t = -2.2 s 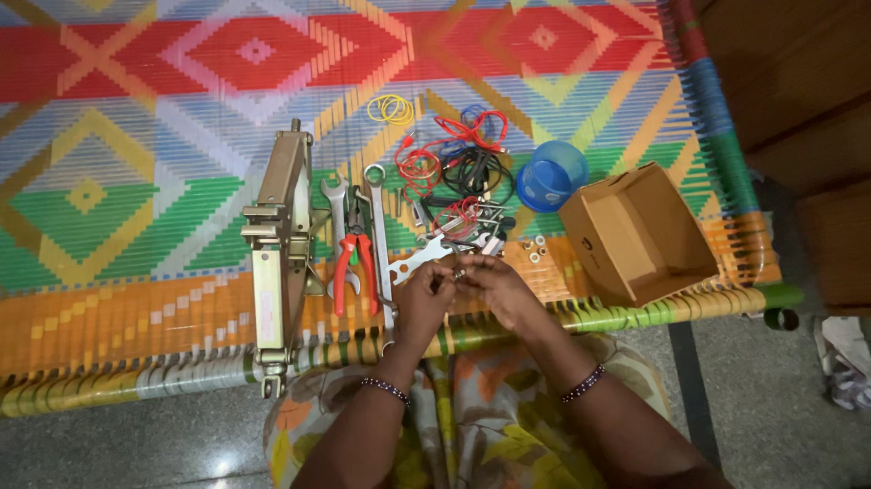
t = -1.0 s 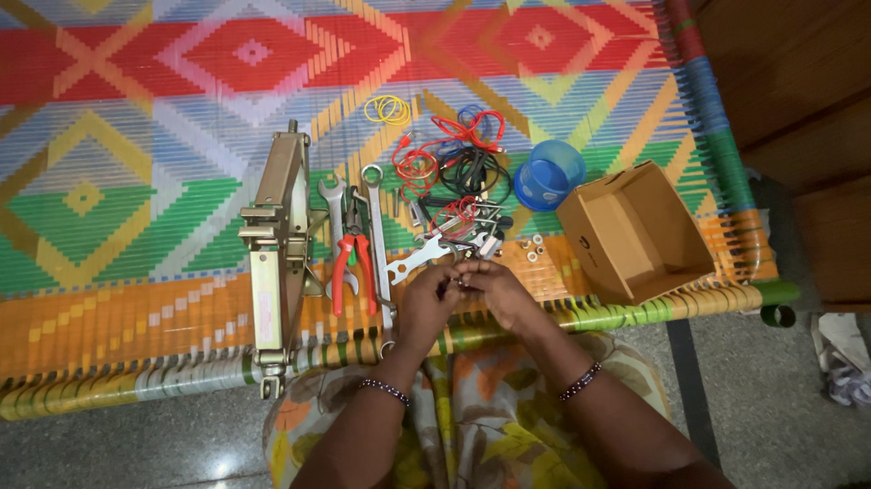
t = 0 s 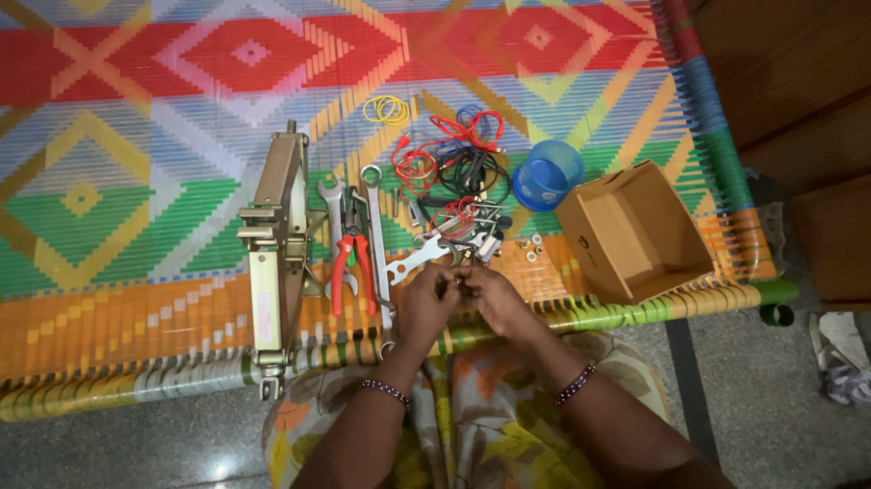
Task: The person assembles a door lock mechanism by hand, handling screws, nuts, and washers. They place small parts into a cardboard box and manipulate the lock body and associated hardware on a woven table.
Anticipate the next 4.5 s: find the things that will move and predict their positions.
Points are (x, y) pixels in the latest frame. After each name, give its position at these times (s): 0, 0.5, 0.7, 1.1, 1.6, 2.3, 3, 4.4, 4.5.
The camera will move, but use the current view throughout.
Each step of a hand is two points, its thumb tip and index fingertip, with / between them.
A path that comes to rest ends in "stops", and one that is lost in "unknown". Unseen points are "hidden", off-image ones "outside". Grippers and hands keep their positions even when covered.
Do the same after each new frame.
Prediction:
long metal bolt: (457, 281) (460, 283) (458, 278) (544, 268) stops
left hand: (454, 284)/(446, 276) (458, 282)/(449, 267) (460, 282)/(454, 268) (431, 266)/(430, 257) (431, 292)/(435, 288) (431, 271)/(428, 263) (459, 285)/(456, 281) stops
right hand: (466, 276)/(449, 275) (470, 267)/(465, 267) (469, 268)/(461, 272) (532, 254)/(534, 251) (551, 250)/(541, 247) (472, 298)/(466, 288) (466, 278)/(465, 291) (478, 266)/(476, 264) (477, 269)/(472, 269)

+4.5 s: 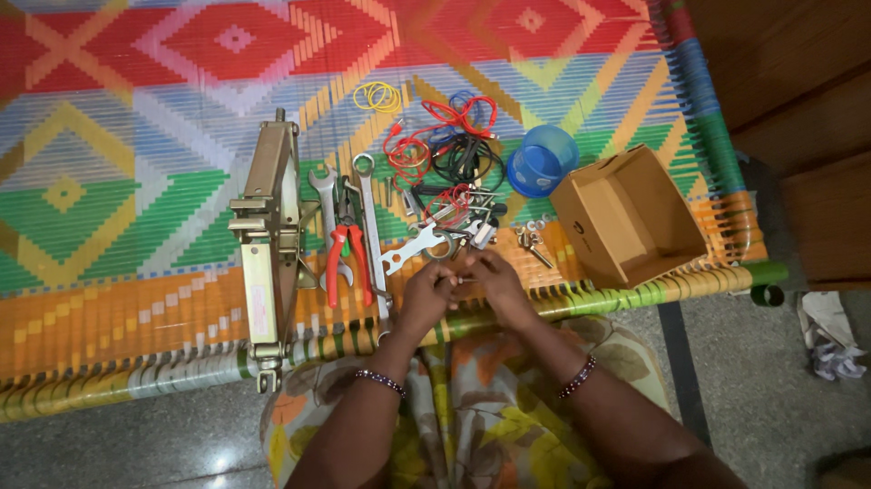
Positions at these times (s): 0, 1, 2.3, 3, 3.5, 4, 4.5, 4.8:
right hand: (472, 261)/(467, 261) (475, 253)/(464, 263) (459, 269)/(461, 275) (460, 259)/(461, 262) (461, 252)/(456, 262) (460, 274)/(459, 269) (462, 262)/(456, 274) (454, 277)/(455, 276)

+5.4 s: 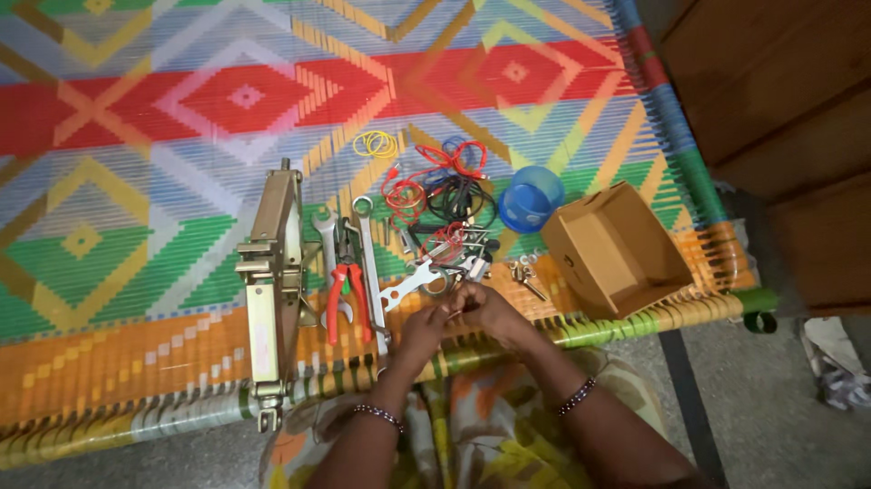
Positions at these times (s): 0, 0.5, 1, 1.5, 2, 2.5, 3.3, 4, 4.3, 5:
small silver lock body: (478, 269) (478, 269) (478, 269) (478, 269) (476, 269) (593, 222) hidden hidden hidden hidden
left hand: (445, 306)/(448, 315) (463, 321)/(454, 318) (449, 315)/(452, 301) (448, 315)/(444, 311) (438, 304)/(436, 296) (406, 302)/(408, 269) (412, 287)/(406, 279) (346, 316)/(310, 298) (339, 338)/(303, 309) (357, 285)/(345, 271)
right hand: (456, 320)/(459, 307) (461, 298)/(461, 304) (458, 315)/(459, 309) (525, 270)/(525, 261) (488, 276)/(478, 261) (591, 231)/(600, 226) (572, 264)/(581, 245) (487, 295)/(481, 280) (500, 298)/(492, 287) (391, 462)/(368, 396)

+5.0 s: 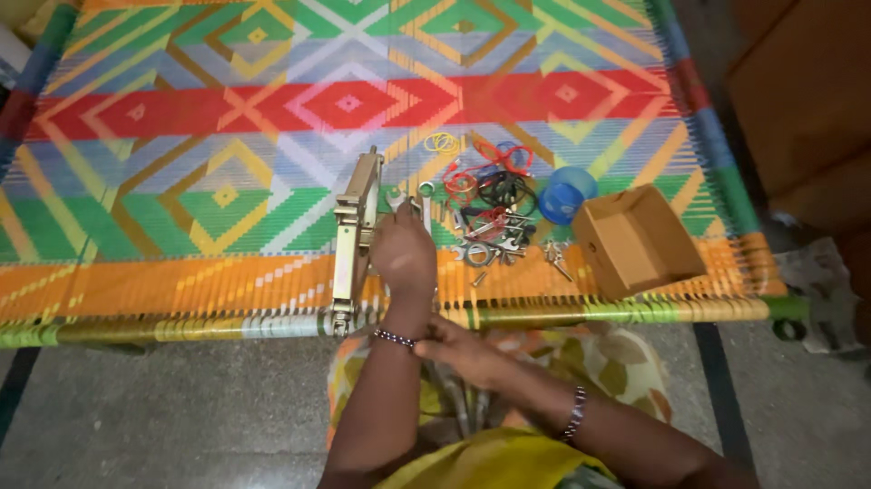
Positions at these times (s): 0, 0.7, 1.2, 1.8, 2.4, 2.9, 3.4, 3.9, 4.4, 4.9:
thin red wire bundle: (487, 225) (487, 225) (487, 225) (487, 225) (486, 221) (487, 184) (498, 180) stops
coiled orange-red cable: (460, 185) (460, 185) (460, 185) (460, 185) (460, 185) (460, 185) (460, 185) (460, 185) (459, 184) (479, 183)
left hand: (412, 220)/(405, 211) (404, 209)/(428, 203) (449, 274)/(449, 267) (448, 278)/(452, 265) (449, 253)/(453, 240) (473, 273)/(484, 260) (474, 275)/(474, 269) (459, 252)/(459, 253) (460, 249)/(461, 242) (464, 255)/(465, 244)
right hand: (420, 346)/(409, 313) (427, 386)/(412, 328) (606, 221)/(611, 218) (605, 209)/(609, 206) (489, 239)/(486, 220) (502, 179)/(498, 176) (519, 187)/(515, 182) (443, 211)/(433, 191) (461, 194)/(454, 192) (493, 172)/(487, 170)

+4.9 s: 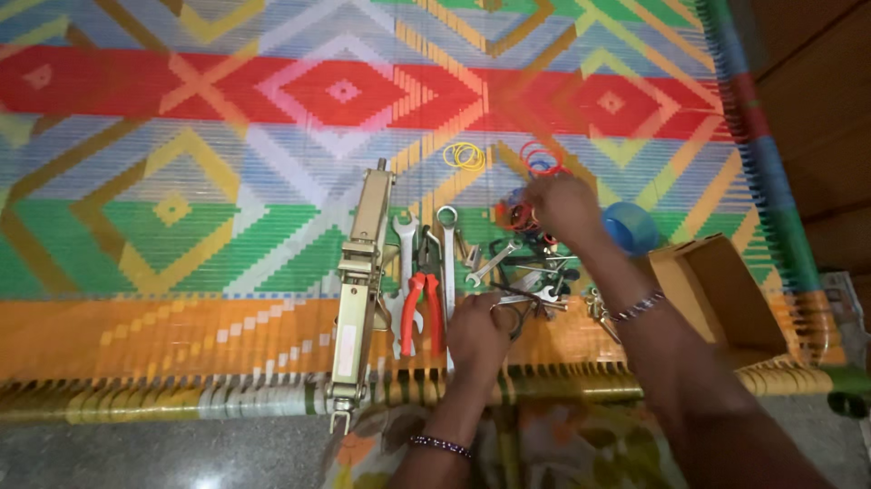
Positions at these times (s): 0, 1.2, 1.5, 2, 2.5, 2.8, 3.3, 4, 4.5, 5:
coiled orange-red cable: (514, 213) (534, 215) stops
looped red cable: (543, 166) (562, 181) stops
small dark metal lock part: hidden hidden hidden hidden (534, 280) (603, 286) (653, 284) (658, 289) hidden hidden
left hand: (495, 310)/(496, 295) (488, 322)/(499, 295) (499, 333)/(498, 298) (489, 306)/(493, 295) (489, 306)/(490, 289) (490, 309)/(491, 290) (491, 313)/(495, 296) (498, 311)/(503, 294) (490, 311)/(498, 292) (520, 323)/(521, 313)
right hand: (533, 202)/(526, 196) (538, 301)/(535, 295) (516, 294)/(519, 292) (512, 270)/(514, 263) (523, 286)/(521, 278) (606, 294)/(600, 284) (668, 300)/(666, 296) (655, 296)/(653, 291) (658, 291)/(659, 283) (546, 316)/(549, 310)

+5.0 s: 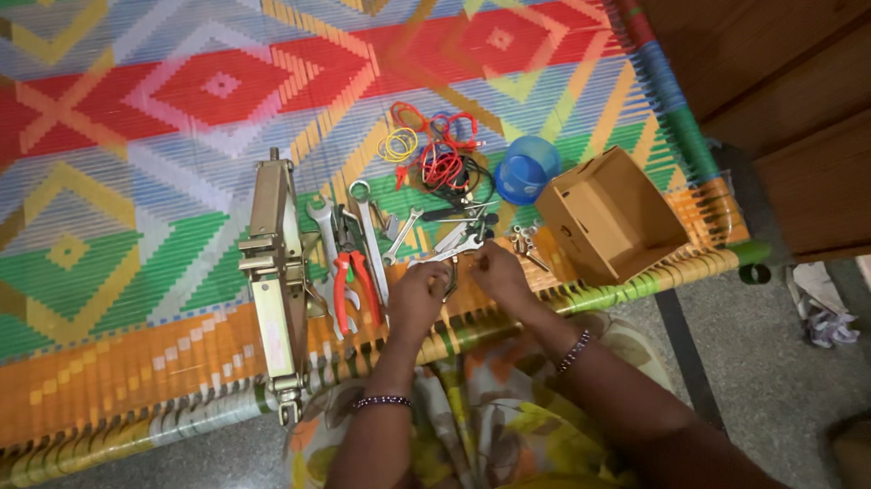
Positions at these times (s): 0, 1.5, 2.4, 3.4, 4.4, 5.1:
right hand: (475, 265)/(477, 259) (450, 278)/(452, 278) (453, 274)/(454, 273) (453, 280)/(447, 272) (462, 255)/(449, 261) (450, 278)/(451, 273)

